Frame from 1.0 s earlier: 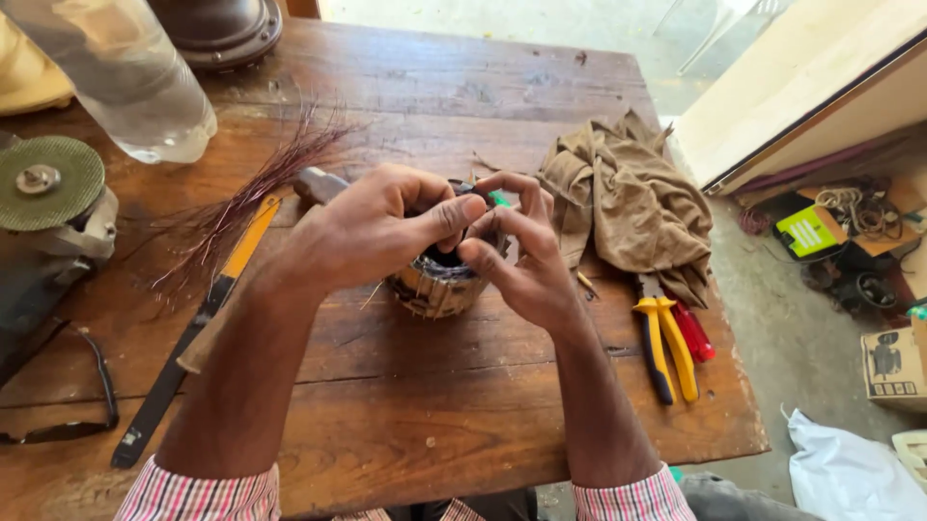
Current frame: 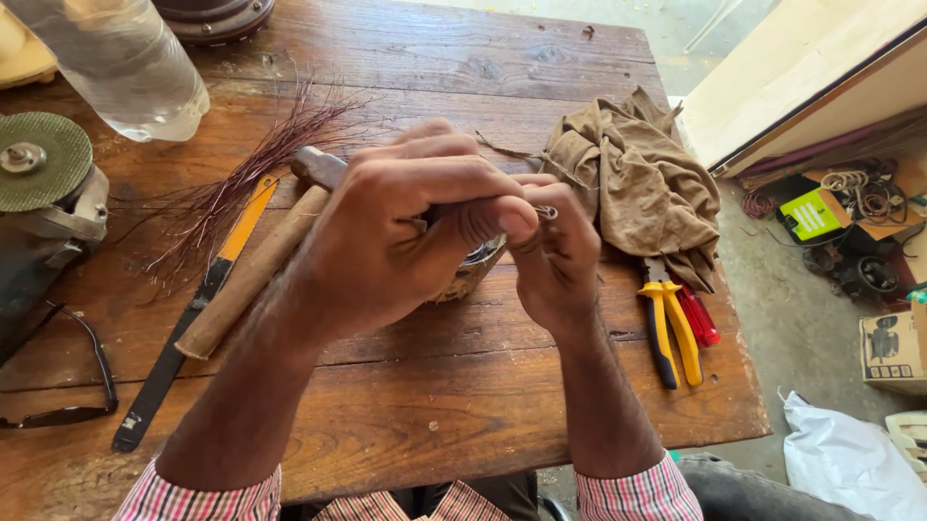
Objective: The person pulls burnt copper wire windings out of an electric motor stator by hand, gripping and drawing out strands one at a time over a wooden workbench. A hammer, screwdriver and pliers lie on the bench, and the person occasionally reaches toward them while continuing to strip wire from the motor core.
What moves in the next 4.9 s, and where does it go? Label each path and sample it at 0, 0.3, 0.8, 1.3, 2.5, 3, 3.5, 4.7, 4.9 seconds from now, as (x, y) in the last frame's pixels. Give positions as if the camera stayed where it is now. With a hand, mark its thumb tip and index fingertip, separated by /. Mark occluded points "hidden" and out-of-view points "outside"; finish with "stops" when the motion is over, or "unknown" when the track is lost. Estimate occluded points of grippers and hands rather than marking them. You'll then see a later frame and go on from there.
thin burnt copper wire strand: (546, 213) (561, 222) (570, 246) (510, 201) (286, 103) (222, 183) hidden hidden hidden
left hand: (522, 221)/(528, 211) (540, 241)/(540, 223) (557, 275)/(542, 266) (499, 223)/(486, 205) (268, 92)/(281, 91) (216, 190)/(209, 179) (428, 256)/(435, 231) (460, 222)/(466, 221) (465, 224)/(468, 214)
right hand: (509, 226)/(505, 207) (513, 224)/(510, 206) (576, 224)/(600, 177) (513, 211)/(514, 194) (562, 173)/(621, 119) (563, 159)/(612, 120) (528, 169)/(559, 133) (509, 208)/(515, 180) (493, 222)/(487, 185)

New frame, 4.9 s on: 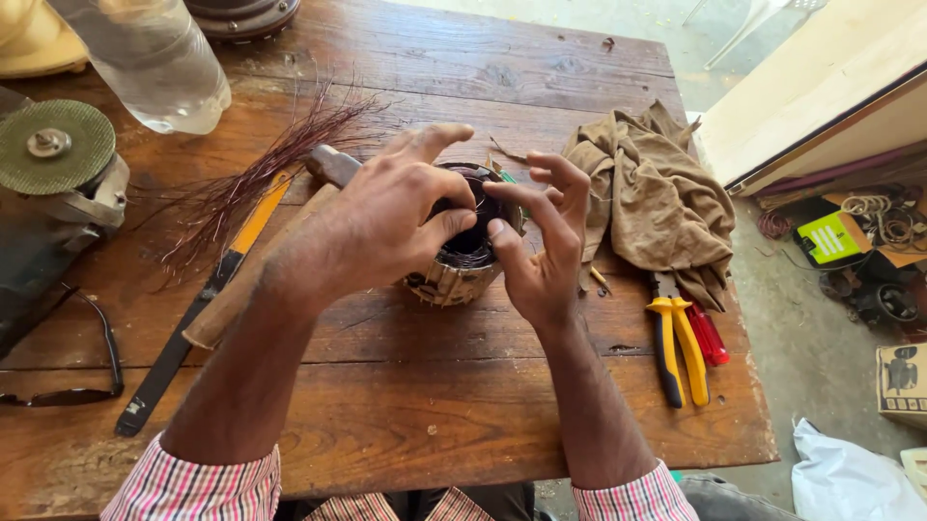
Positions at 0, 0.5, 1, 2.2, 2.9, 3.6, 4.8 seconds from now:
thin burnt copper wire strand: (481, 207) (469, 219) (485, 202) (494, 204) (486, 210) (495, 184) (508, 211)
left hand: (471, 226)/(474, 217) (454, 235)/(456, 225) (473, 221)/(465, 218) (468, 252)/(474, 229) (464, 226)/(460, 216) (487, 227)/(520, 153) (500, 223)/(474, 238)
right hand: (499, 226)/(495, 188) (488, 224)/(484, 217) (489, 210)/(485, 210) (474, 241)/(482, 239) (481, 222)/(485, 213) (489, 220)/(524, 184) (519, 227)/(500, 226)

